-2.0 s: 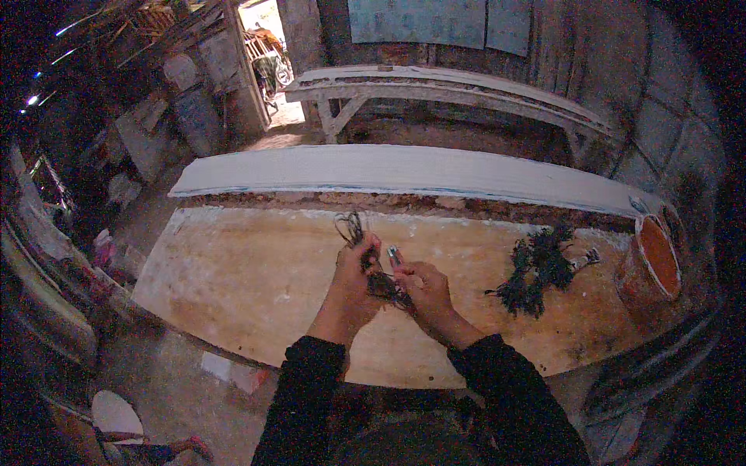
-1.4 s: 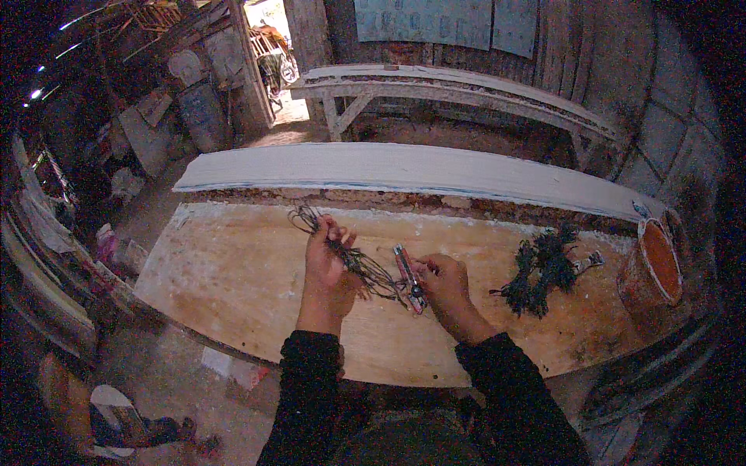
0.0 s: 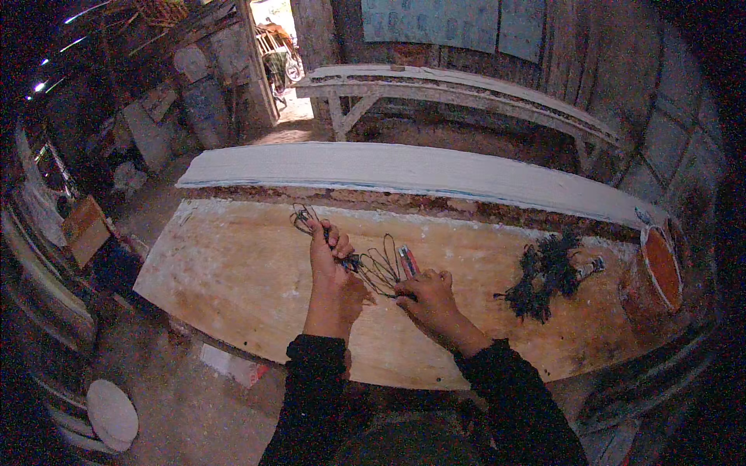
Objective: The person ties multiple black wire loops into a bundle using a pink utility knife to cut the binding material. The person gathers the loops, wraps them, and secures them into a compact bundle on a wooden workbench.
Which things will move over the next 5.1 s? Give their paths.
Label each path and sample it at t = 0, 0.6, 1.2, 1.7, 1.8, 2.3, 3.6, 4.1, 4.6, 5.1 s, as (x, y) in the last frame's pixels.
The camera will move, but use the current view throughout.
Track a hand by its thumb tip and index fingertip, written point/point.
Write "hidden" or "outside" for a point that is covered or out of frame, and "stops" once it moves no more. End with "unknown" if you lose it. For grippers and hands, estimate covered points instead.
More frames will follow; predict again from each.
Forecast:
bunch of black wire loops: (330, 239) (336, 241) (341, 244) (388, 253) (391, 254) (379, 249) (328, 238) (375, 250) (330, 239) (384, 246)
left hand: (308, 219)/(328, 225) (316, 220)/(335, 228) (329, 218)/(344, 229) (408, 240)/(405, 240) (409, 242)/(407, 245) (390, 235)/(393, 238) (319, 219)/(328, 218) (372, 233)/(386, 235) (324, 220)/(333, 221) (385, 237)/(394, 246)
right hand: (400, 304)/(401, 293) (402, 300)/(401, 286) (420, 271)/(419, 263) (418, 271)/(420, 263) (418, 272)/(420, 262) (427, 266)/(430, 257) (400, 297)/(397, 284) (397, 293)/(393, 273) (382, 309)/(379, 290) (394, 292)/(392, 267)

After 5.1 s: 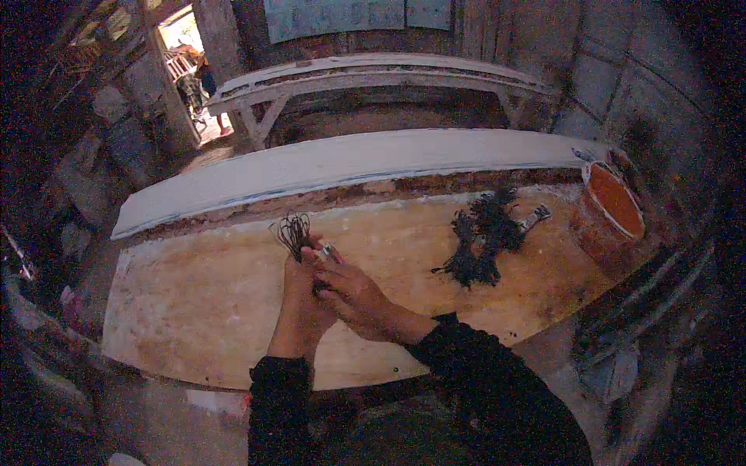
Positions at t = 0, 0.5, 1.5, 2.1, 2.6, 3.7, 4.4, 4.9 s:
bunch of black wire loops: (303, 250) (283, 258) (327, 258) (332, 264) (340, 268) (347, 282) (346, 279) (337, 268)
small bundle of black wire loops: (462, 245) (463, 236) (342, 250) (352, 259) (360, 260) (354, 281) (355, 275) (364, 268)
left hand: (301, 241)/(314, 247) (278, 239)/(287, 248) (340, 249)/(349, 249) (350, 259)/(346, 259) (354, 265)/(352, 256) (354, 285)/(359, 264) (347, 277)/(354, 260) (343, 270)/(348, 260)
right hand: (326, 293)/(317, 269) (414, 251)/(416, 237) (350, 262)/(355, 246) (361, 262)/(362, 257) (360, 265)/(363, 261) (354, 277)/(352, 276) (357, 271)/(359, 272) (366, 257)/(367, 257)

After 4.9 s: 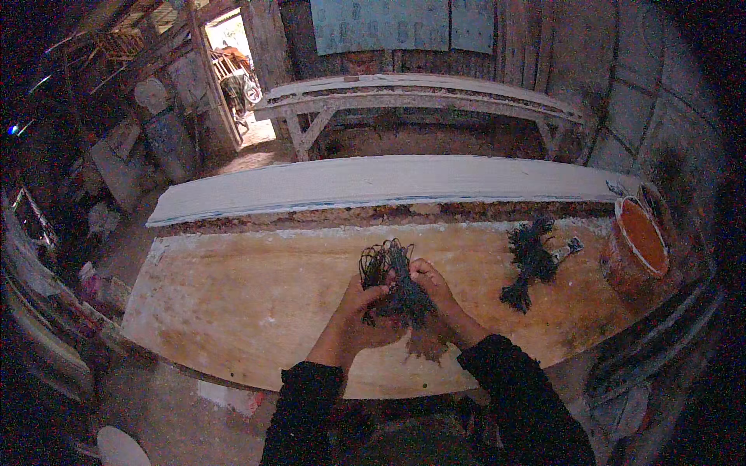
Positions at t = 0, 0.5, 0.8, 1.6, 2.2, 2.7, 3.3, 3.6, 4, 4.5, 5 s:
bunch of black wire loops: (378, 283) (381, 284) (388, 284) (390, 285) (383, 288) (383, 288) (359, 275) (357, 277) (380, 282) (381, 280) (388, 283)
left hand: (384, 286)/(389, 277) (396, 278)/(393, 269) (393, 284)/(392, 274) (391, 282)/(391, 277) (390, 271)/(389, 266) (392, 276)/(377, 252) (358, 259)/(358, 259) (355, 257)/(355, 257) (389, 269)/(382, 259) (388, 268)/(381, 257) (410, 287)/(406, 272)
right hand: (406, 275)/(407, 276) (398, 286)/(394, 282) (400, 283)/(402, 278) (404, 276)/(406, 272) (396, 289)/(395, 286) (398, 293)/(398, 286) (423, 265)/(425, 258) (419, 267)/(425, 261) (386, 293)/(394, 262) (401, 277)/(400, 265) (396, 306)/(408, 253)

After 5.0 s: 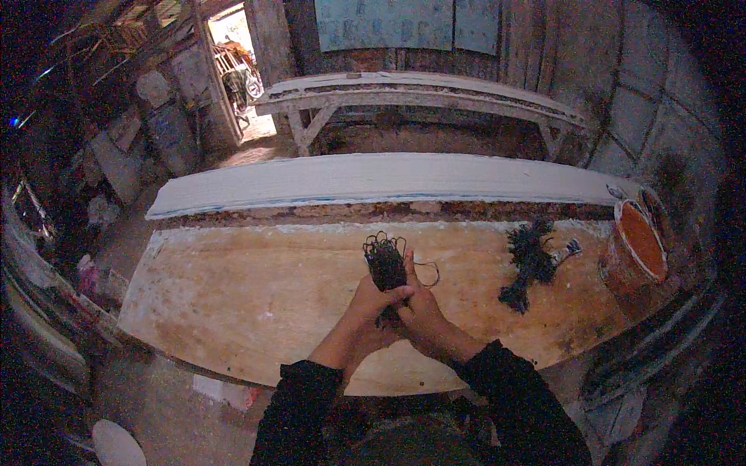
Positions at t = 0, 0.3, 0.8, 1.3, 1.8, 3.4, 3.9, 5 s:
bunch of black wire loops: (388, 280) (382, 279) (353, 267) (353, 269) (369, 274) (377, 283) (348, 271) (386, 287)
single black binding wire: (429, 273) (429, 273) (410, 263) (413, 266) (417, 264) (411, 272) (390, 259) hidden
left hand: (410, 284)/(406, 270) (397, 276)/(397, 270) (354, 253)/(357, 265) (366, 257)/(365, 257) (383, 264)/(378, 270) (395, 275)/(396, 276) (361, 258)/(360, 261) (387, 284)/(390, 275)
right hand: (395, 303)/(409, 250) (387, 299)/(409, 250) (407, 274)/(409, 261) (419, 266)/(425, 256) (425, 275)/(431, 261) (404, 268)/(407, 268) (398, 268)/(399, 259) (385, 311)/(376, 305)

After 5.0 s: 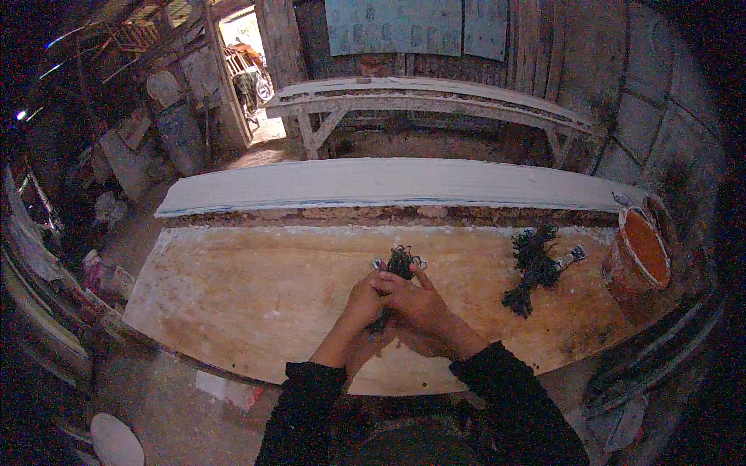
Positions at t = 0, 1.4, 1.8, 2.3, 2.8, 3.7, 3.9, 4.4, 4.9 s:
left hand: (394, 286)/(397, 277) (392, 276)/(399, 278) (397, 279)/(399, 279) (388, 276)/(398, 268) (400, 279)/(400, 275) (407, 284)/(401, 256) (399, 281)/(396, 251) (406, 283)/(409, 265) (396, 275)/(400, 264)
right hand: (392, 312)/(383, 305) (406, 295)/(394, 279) (409, 297)/(398, 283) (405, 290)/(405, 283) (407, 289)/(405, 278) (408, 288)/(406, 280) (408, 286)/(406, 279) (407, 287)/(405, 278) (400, 287)/(400, 279)

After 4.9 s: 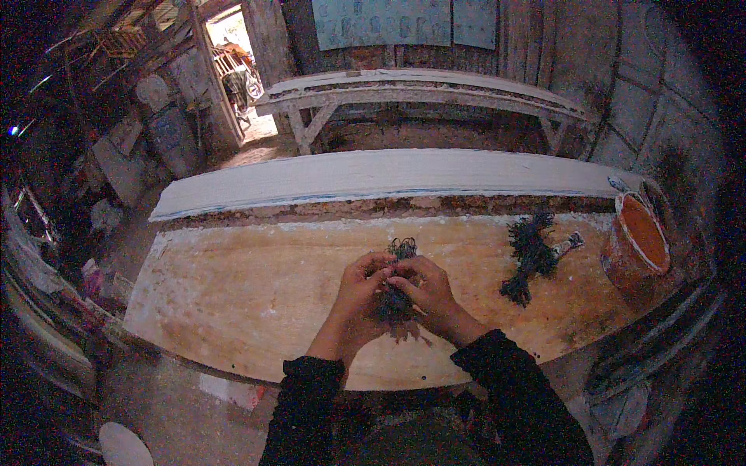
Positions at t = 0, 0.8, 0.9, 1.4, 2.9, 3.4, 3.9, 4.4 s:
bunch of black wire loops: (397, 282) (392, 292) (394, 292) (399, 291) (399, 276) (403, 276) (410, 272) (449, 296)
left hand: (390, 269)/(393, 258) (391, 272)/(393, 264) (390, 275)/(393, 265) (390, 283)/(394, 265) (392, 283)/(393, 271) (401, 280)/(399, 263) (411, 278)/(407, 260) (439, 307)/(440, 297)
right hand: (394, 281)/(394, 272) (392, 281)/(390, 274) (393, 280)/(391, 275) (404, 281)/(406, 277) (398, 281)/(401, 278) (400, 276)/(405, 274) (408, 269)/(417, 266) (441, 315)/(448, 313)

